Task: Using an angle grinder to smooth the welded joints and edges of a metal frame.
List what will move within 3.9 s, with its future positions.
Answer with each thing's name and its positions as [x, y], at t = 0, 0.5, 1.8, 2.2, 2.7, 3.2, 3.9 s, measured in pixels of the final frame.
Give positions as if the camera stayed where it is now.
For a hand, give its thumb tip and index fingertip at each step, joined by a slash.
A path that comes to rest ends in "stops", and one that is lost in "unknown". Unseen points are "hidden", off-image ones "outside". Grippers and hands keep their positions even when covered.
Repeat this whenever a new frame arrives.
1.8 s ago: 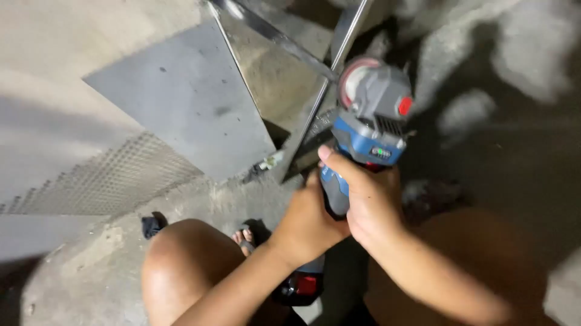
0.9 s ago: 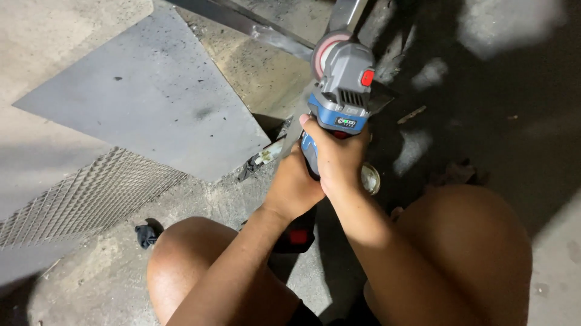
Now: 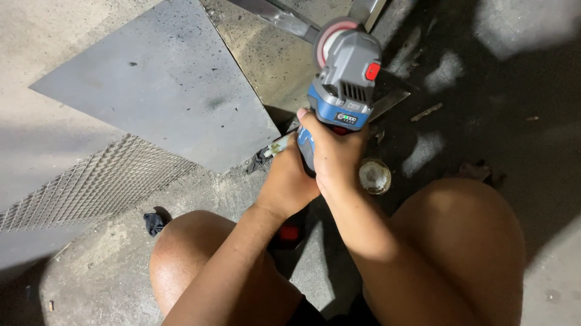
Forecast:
blue and gray cordless angle grinder: [336, 112] [337, 111] [330, 115] [327, 115] [320, 116] stops
left hand: [340, 174]/[299, 131] [336, 176]/[301, 136] [327, 174]/[296, 137] [330, 175]/[293, 135] [326, 173]/[289, 136] stops
right hand: [292, 108]/[325, 99] [296, 106]/[326, 99] [294, 114]/[325, 106] [289, 112]/[321, 101] [280, 114]/[315, 101] [277, 113]/[312, 99] [275, 110]/[308, 92]

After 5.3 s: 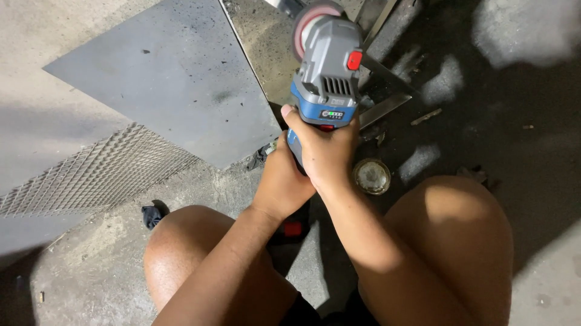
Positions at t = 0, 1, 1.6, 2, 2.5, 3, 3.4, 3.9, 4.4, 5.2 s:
blue and gray cordless angle grinder: [322, 111] [318, 115] [327, 117] [336, 109] [329, 110] [329, 110] [329, 111] [327, 112] [333, 105] [328, 101]
left hand: [337, 170]/[291, 130] [334, 172]/[287, 131] [326, 174]/[288, 134] [336, 172]/[297, 131] [332, 170]/[296, 132] [332, 171]/[295, 131] [332, 172]/[296, 131] [332, 171]/[293, 129] [324, 169]/[291, 129] [328, 168]/[291, 127]
right hand: [286, 108]/[313, 95] [283, 110]/[319, 95] [295, 109]/[322, 102] [290, 103]/[334, 96] [287, 104]/[325, 92] [286, 103]/[325, 94] [284, 105]/[326, 95] [283, 104]/[318, 95] [294, 102]/[326, 94] [278, 99]/[318, 86]

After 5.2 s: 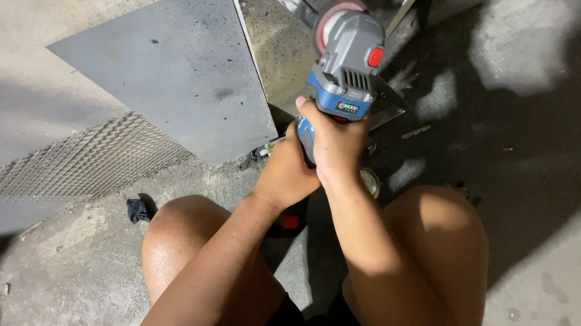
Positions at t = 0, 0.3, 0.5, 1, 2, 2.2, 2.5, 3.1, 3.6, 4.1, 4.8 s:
blue and gray cordless angle grinder: [338, 102] [339, 100] [335, 99] [332, 100] [335, 106] [327, 103] [332, 103] [329, 106] [324, 106] [336, 110] [346, 115]
left hand: [334, 165]/[299, 125] [330, 164]/[296, 125] [330, 162]/[294, 123] [332, 163]/[295, 124] [325, 167]/[294, 130] [328, 163]/[293, 125] [325, 162]/[293, 126] [334, 164]/[294, 127] [333, 164]/[292, 128] [321, 166]/[291, 130] [321, 171]/[303, 142]
right hand: [293, 96]/[329, 88] [297, 97]/[324, 90] [290, 94]/[321, 82] [286, 95]/[323, 82] [300, 99]/[322, 97] [283, 93]/[316, 86] [296, 99]/[315, 96] [287, 101]/[317, 89] [280, 101]/[314, 86] [307, 108]/[337, 103] [314, 112]/[345, 114]

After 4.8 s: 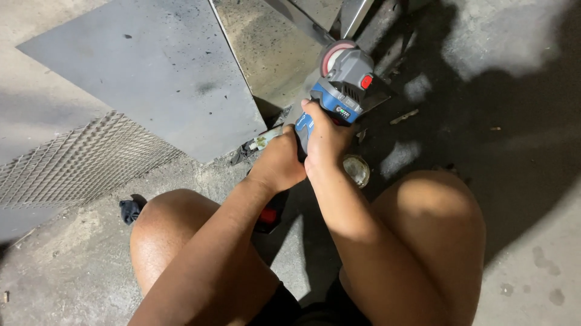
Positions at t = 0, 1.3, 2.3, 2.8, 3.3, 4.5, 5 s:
blue and gray cordless angle grinder: [333, 104] [339, 104] [343, 99] [341, 95] [336, 95] [326, 98] [327, 97]
left hand: [310, 162]/[292, 134] [314, 160]/[299, 135] [316, 152]/[301, 127] [317, 149]/[299, 119] [319, 147]/[296, 115] [318, 157]/[290, 122] [321, 155]/[290, 120]
right hand: [300, 102]/[332, 103] [305, 92]/[342, 100] [312, 99]/[335, 99] [315, 92]/[331, 89] [311, 94]/[328, 94] [286, 92]/[321, 86] [294, 94]/[322, 90]

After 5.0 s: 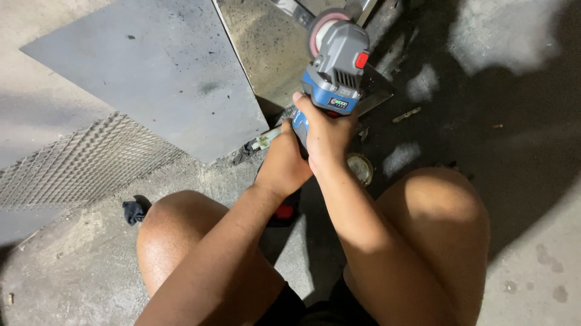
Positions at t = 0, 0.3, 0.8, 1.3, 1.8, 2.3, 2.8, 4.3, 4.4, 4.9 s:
blue and gray cordless angle grinder: [329, 97] [320, 92] [319, 96] [324, 97] [318, 95] [328, 97] [312, 96] [310, 96] [311, 97] [317, 99]
right hand: [296, 95]/[324, 90] [279, 88]/[308, 76] [282, 93]/[311, 82] [285, 92]/[318, 86] [278, 94]/[308, 79] [293, 98]/[319, 90] [276, 95]/[312, 81] [273, 97]/[304, 81] [274, 97]/[306, 82] [280, 98]/[306, 88]

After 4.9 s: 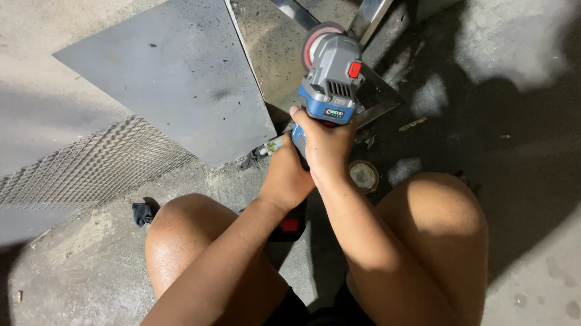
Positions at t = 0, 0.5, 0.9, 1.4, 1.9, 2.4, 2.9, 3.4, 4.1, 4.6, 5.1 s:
blue and gray cordless angle grinder: [324, 108] [326, 105] [323, 103] [330, 103] [331, 104] [322, 99] [326, 100] [323, 100] [323, 100] [319, 97] [323, 95]
left hand: [332, 160]/[291, 127] [332, 165]/[294, 131] [335, 160]/[291, 125] [333, 161]/[294, 127] [324, 163]/[292, 130] [325, 157]/[289, 125] [327, 157]/[288, 125] [320, 155]/[286, 125] stops
right hand: [287, 106]/[313, 98] [286, 101]/[317, 92] [281, 101]/[312, 90] [289, 99]/[320, 95] [289, 101]/[325, 98] [277, 99]/[308, 87] [283, 95]/[320, 93] [280, 98]/[310, 89] [282, 100]/[323, 86] [273, 98]/[320, 79] [276, 89]/[321, 76]

